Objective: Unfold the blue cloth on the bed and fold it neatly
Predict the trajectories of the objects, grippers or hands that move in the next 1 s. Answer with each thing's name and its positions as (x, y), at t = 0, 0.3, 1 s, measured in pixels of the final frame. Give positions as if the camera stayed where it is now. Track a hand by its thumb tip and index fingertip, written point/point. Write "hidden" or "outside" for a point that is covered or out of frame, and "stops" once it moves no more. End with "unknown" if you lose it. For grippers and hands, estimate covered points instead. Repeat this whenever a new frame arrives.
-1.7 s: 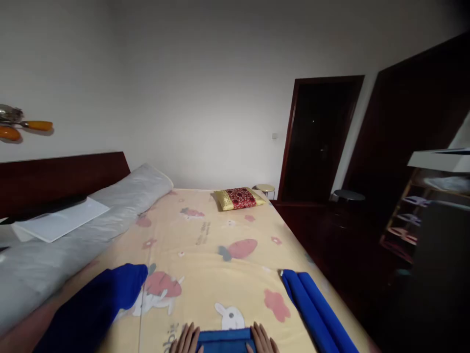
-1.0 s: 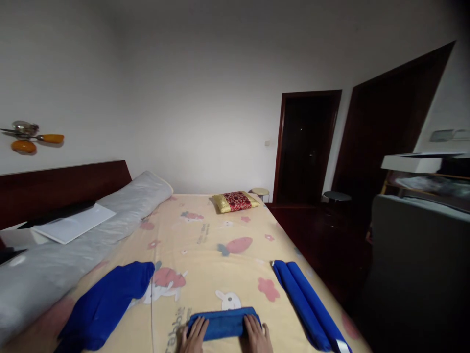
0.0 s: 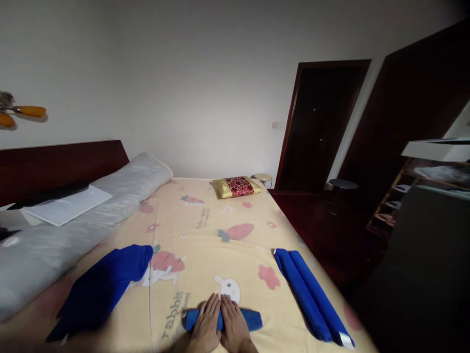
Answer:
left hand: (216, 333)/(220, 299) (215, 336)/(221, 301) (206, 334)/(209, 301)
right hand: (219, 334)/(218, 300) (219, 335)/(218, 302) (234, 331)/(232, 300)

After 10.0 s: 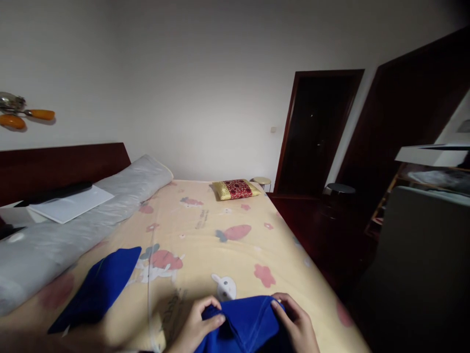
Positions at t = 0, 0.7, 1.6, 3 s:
royal blue cloth with white tag: (241, 325) (237, 319) (239, 295) (229, 306)
left hand: (223, 315)/(220, 313) (215, 308)/(214, 302) (142, 259)/(143, 255) (156, 267)/(152, 268)
right hand: (272, 300)/(270, 303) (278, 297)/(275, 287) (341, 287)/(341, 289) (280, 350)/(262, 315)

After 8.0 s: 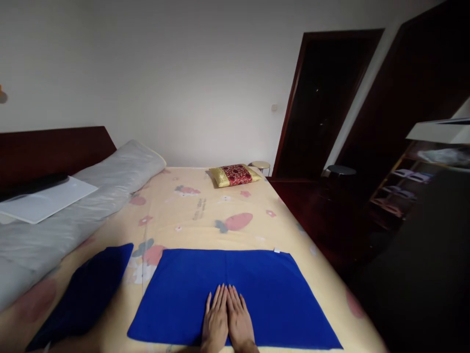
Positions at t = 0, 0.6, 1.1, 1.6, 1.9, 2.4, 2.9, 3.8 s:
left hand: (222, 313)/(228, 290) (222, 313)/(227, 290) (204, 307)/(205, 287) (158, 314)/(157, 294) (216, 295)/(219, 277) (165, 288)/(163, 273) (198, 267)/(200, 256) (227, 271)/(233, 259)
right hand: (229, 311)/(223, 291) (229, 310)/(223, 290) (249, 305)/(251, 287) (298, 311)/(300, 294) (236, 293)/(238, 277) (294, 292)/(297, 277) (249, 272)/(249, 259) (211, 310)/(216, 289)

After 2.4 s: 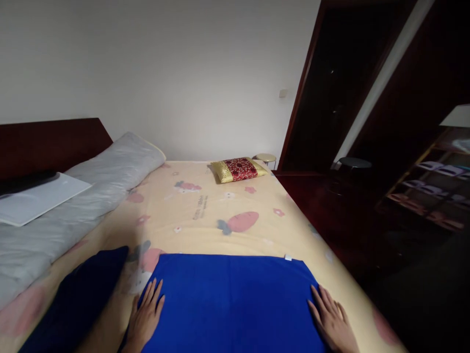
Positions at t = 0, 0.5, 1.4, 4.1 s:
royal blue cloth with white tag: (231, 301) (231, 301) (231, 301) (235, 321)
left hand: (162, 297)/(160, 280) (198, 274)/(201, 260) (231, 280)/(238, 266) (156, 276)/(156, 270)
right hand: (308, 305)/(311, 287) (256, 280)/(255, 264) (213, 322)/(219, 300) (319, 333)/(304, 318)

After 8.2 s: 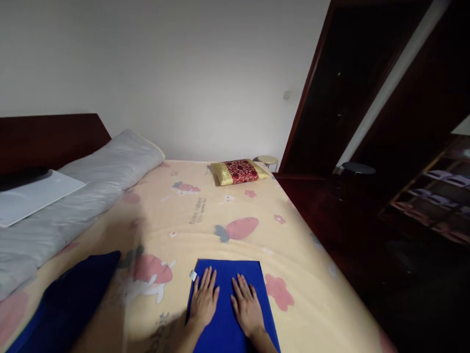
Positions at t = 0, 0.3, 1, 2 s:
left hand: (215, 289)/(216, 272) (208, 280)/(207, 264) (215, 318)/(221, 297) outside
right hand: (232, 296)/(233, 279) (244, 281)/(251, 268) (223, 316)/(222, 295) outside

